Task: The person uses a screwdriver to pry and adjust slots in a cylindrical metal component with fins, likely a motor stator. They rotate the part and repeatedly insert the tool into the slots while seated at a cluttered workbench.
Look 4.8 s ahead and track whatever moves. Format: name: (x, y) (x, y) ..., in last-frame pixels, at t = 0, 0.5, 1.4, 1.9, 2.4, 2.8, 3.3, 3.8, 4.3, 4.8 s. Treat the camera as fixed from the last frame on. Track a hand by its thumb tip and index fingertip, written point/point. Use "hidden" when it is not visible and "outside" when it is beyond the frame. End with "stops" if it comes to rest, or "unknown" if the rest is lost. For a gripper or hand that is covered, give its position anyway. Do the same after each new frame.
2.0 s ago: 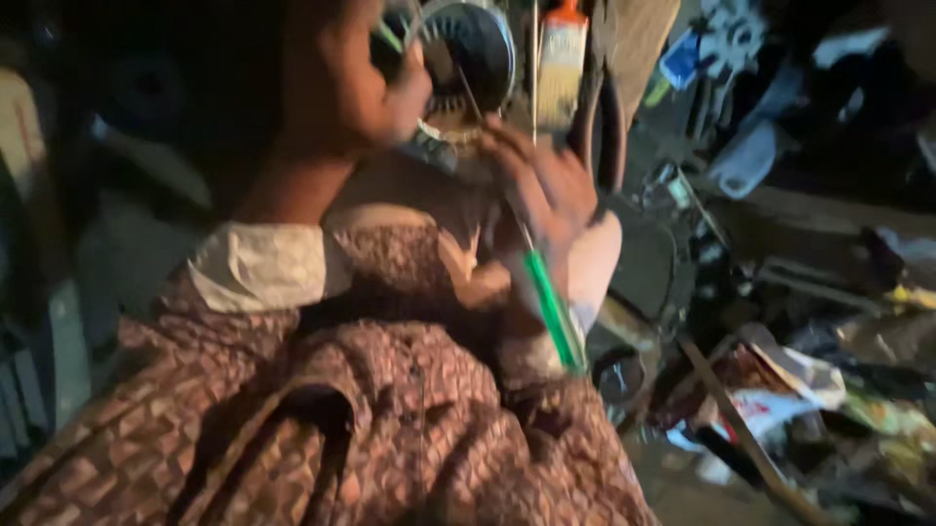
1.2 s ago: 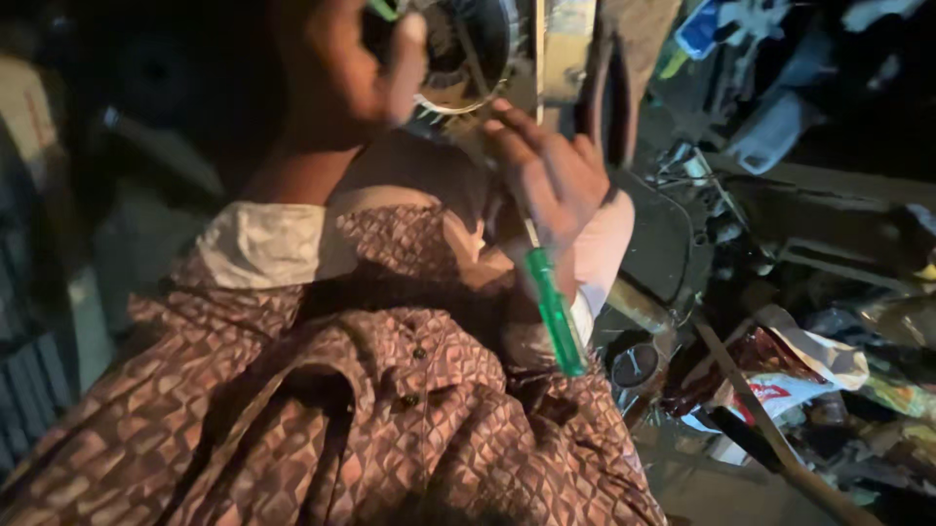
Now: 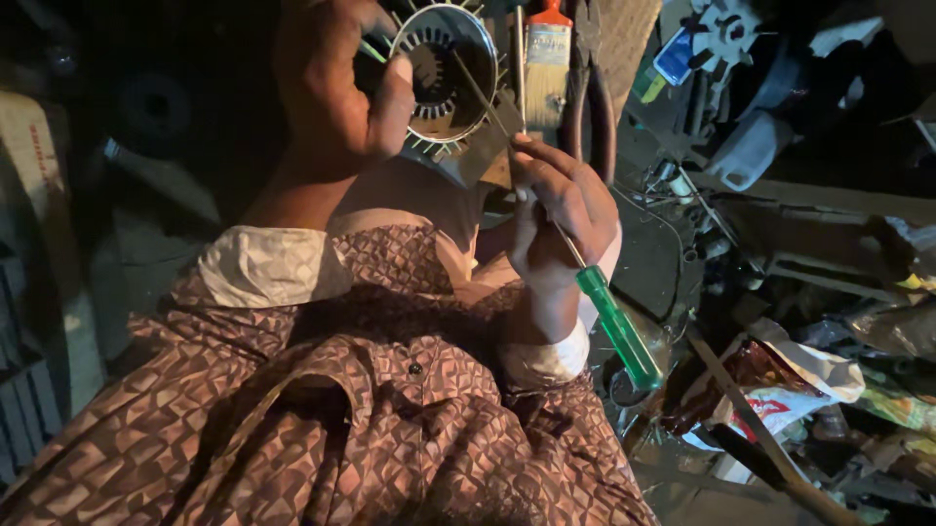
finned cylindrical motor stator: (442, 76) (449, 78) (443, 79) (438, 81) (422, 79) (420, 76) (408, 68) (416, 67) (415, 64) (406, 59)
long green-handled screwdriver: (563, 237) (608, 178) (602, 179) (594, 177) (537, 230) (464, 226) (513, 229) (517, 236) (523, 239) (515, 224)
left hand: (401, 58)/(384, 35) (403, 64)/(391, 45) (396, 58)/(386, 21) (398, 53)/(386, 24) (377, 53)/(355, 35) (375, 63)/(356, 34) (334, 1)/(326, 8) (349, 28)/outside (341, 42)/outside (344, 46)/outside
right hand: (525, 174)/(530, 163) (576, 150)/(572, 135) (568, 152)/(564, 137) (560, 151)/(558, 136) (509, 178)/(507, 167) (453, 177)/(450, 164) (487, 178)/(485, 163) (492, 192)/(489, 174) (491, 190)/(491, 171) (486, 178)/(487, 158)

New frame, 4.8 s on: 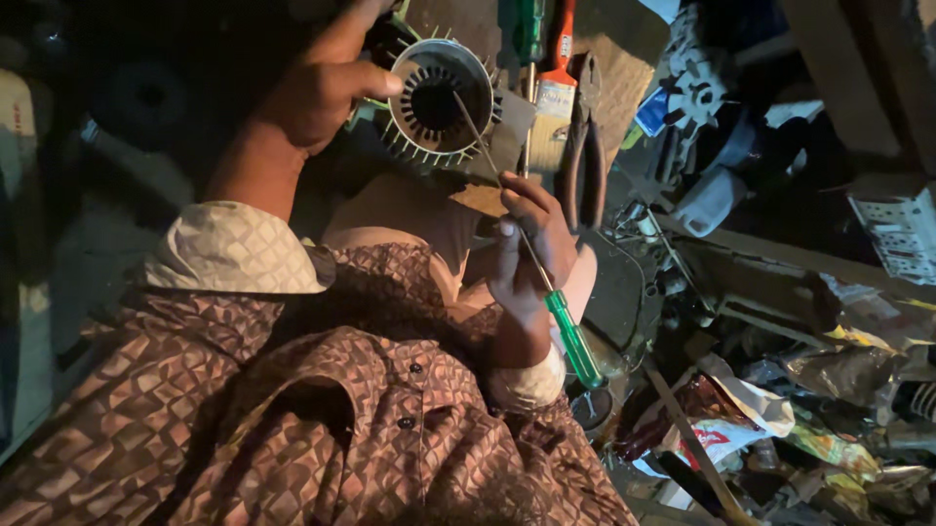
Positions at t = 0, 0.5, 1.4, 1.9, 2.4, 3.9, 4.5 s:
long green-handled screwdriver: (532, 256) (524, 248) (544, 273) (544, 277) (543, 272) (495, 267) (503, 267)
left hand: (388, 84)/outside (388, 78)/outside (386, 85)/(375, 33) (396, 75)/(387, 25) (408, 79)/(397, 14) (408, 74)/(400, 21) (406, 55)/(408, 23)
right hand: (510, 213)/(510, 195) (496, 202)/(501, 188) (517, 232)/(521, 213) (518, 234)/(521, 215) (519, 228)/(520, 212) (471, 231)/(478, 219) (476, 227)/(482, 217)

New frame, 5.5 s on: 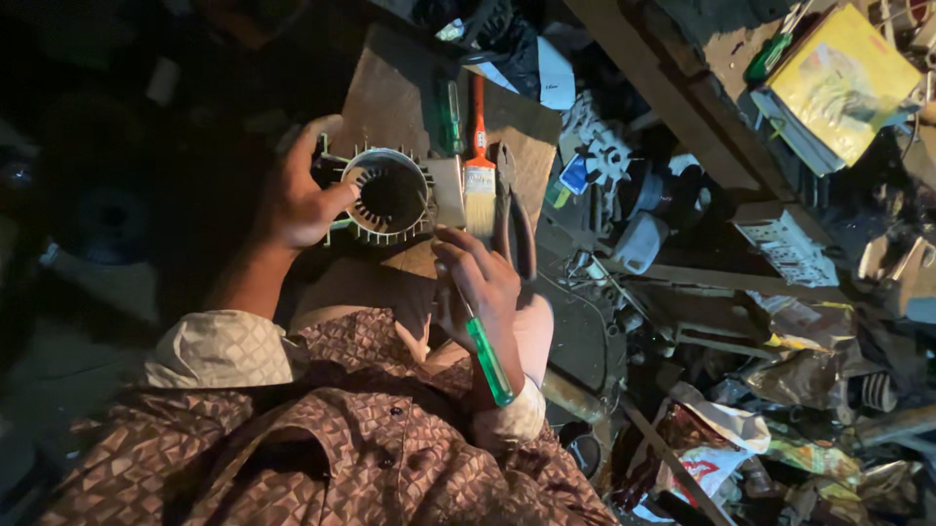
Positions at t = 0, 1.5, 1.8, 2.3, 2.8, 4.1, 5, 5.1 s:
long green-handled screwdriver: (462, 300) (495, 290) (487, 279) (483, 275) stops
left hand: (349, 188)/(336, 124) (376, 181)/(374, 139) (373, 185)/(365, 143) (379, 188)/(362, 143) (378, 185)/(363, 141) (377, 187)/(350, 138) (371, 191)/(344, 144) (370, 192)/(345, 144)
right hand: (445, 266)/(439, 245) (471, 273)/(469, 243) (464, 255)/(459, 231) (462, 246)/(456, 228) (461, 246)/(455, 225) (445, 241)/(443, 230) (447, 243)/(449, 233) (449, 243)/(451, 231)

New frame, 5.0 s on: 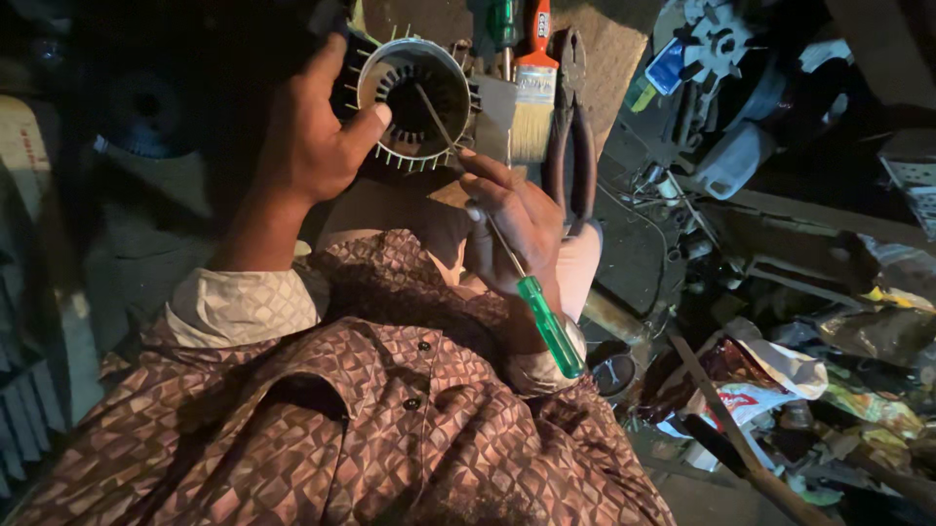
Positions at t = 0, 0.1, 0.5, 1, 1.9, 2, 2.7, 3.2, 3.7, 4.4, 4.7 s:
long green-handled screwdriver: (503, 244) (504, 242) (509, 235) (514, 234) (538, 213) (560, 208) (538, 214) (556, 239) (594, 204) (569, 174) (562, 168)
left hand: (380, 110)/(345, 38) (378, 111)/(347, 40) (379, 112)/(351, 44) (379, 112)/(353, 43) (383, 109)/(344, 40) (381, 108)/(344, 39) (382, 103)/(351, 37) (383, 113)/(355, 21) (413, 149)/(417, 132) (407, 134)/(413, 126) (400, 128)/(403, 120)
right hand: (468, 196)/(473, 183) (471, 196)/(475, 181) (472, 184)/(477, 171) (476, 179)/(481, 171) (503, 163)/(495, 152) (512, 164)/(503, 152) (496, 169)/(492, 166) (507, 198)/(505, 185) (541, 177)/(537, 160) (534, 164)/(521, 149) (545, 160)/(534, 145)

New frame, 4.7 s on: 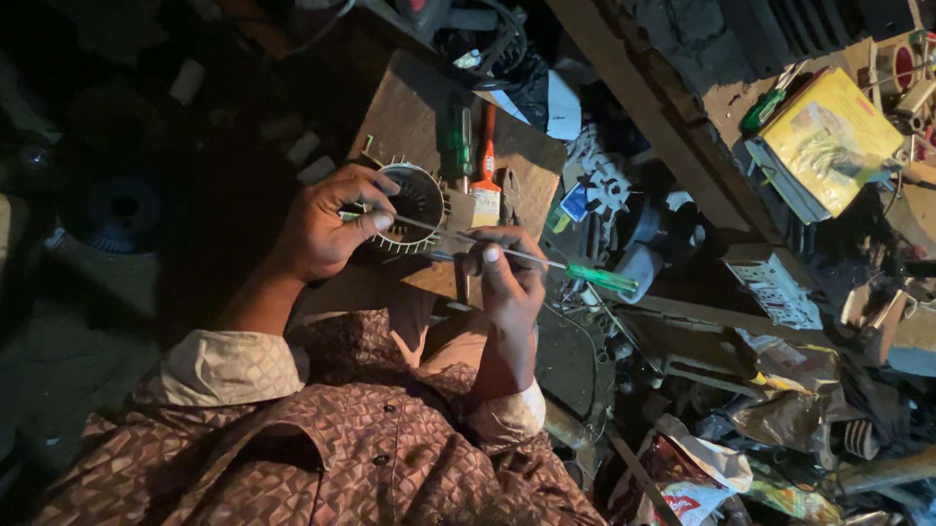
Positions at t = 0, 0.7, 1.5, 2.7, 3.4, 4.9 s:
long green-handled screwdriver: (505, 250) (510, 256) (545, 275) (383, 168) (383, 162) (478, 248)
dark-handled pliers: (510, 205) (510, 205) (510, 205) (506, 222) (514, 218) (559, 315)
left hand: (385, 219)/(388, 213) (384, 220)/(386, 218) (355, 205)/(350, 148) (315, 156)/(329, 156) (354, 145)/(370, 149) (497, 265)/(481, 250)
right hand: (492, 244)/(483, 235) (530, 260)/(521, 245) (549, 274)/(544, 260) (489, 254)/(517, 230) (515, 259)/(533, 228) (563, 339)/(584, 317)

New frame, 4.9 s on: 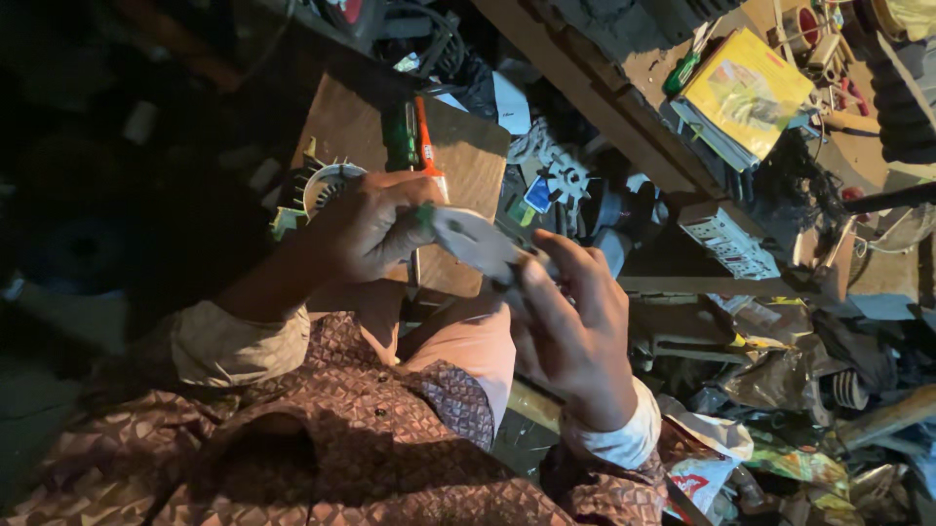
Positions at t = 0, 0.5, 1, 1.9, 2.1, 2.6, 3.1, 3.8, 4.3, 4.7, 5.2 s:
long green-handled screwdriver: (423, 218) (374, 162) (376, 151) (422, 210) (432, 223) (412, 216) (384, 155) (390, 167) (434, 235) (436, 230) (442, 233)
dark-handled pliers: (500, 263) (537, 243) (569, 231) (567, 253) (521, 281) (524, 280) (558, 255) (547, 249) (541, 254) (541, 254) (512, 280)
left hand: (441, 229)/(427, 221) (393, 195)/(395, 198) (362, 174)/(374, 181) (425, 212)/(423, 222) (433, 231)/(426, 231) (412, 218)/(413, 225) (379, 174)/(390, 162) (382, 182)/(396, 180) (441, 249)/(433, 244) (442, 247)/(424, 240) (446, 250)/(436, 233)
right hand: (512, 290)/(517, 255) (520, 285)/(561, 240) (537, 286)/(593, 237) (531, 302)/(594, 262) (516, 308)/(546, 275) (512, 297)/(547, 265) (520, 305)/(582, 263) (517, 299)/(575, 254) (519, 295)/(569, 252) (519, 294)/(568, 253) (501, 308)/(538, 279)

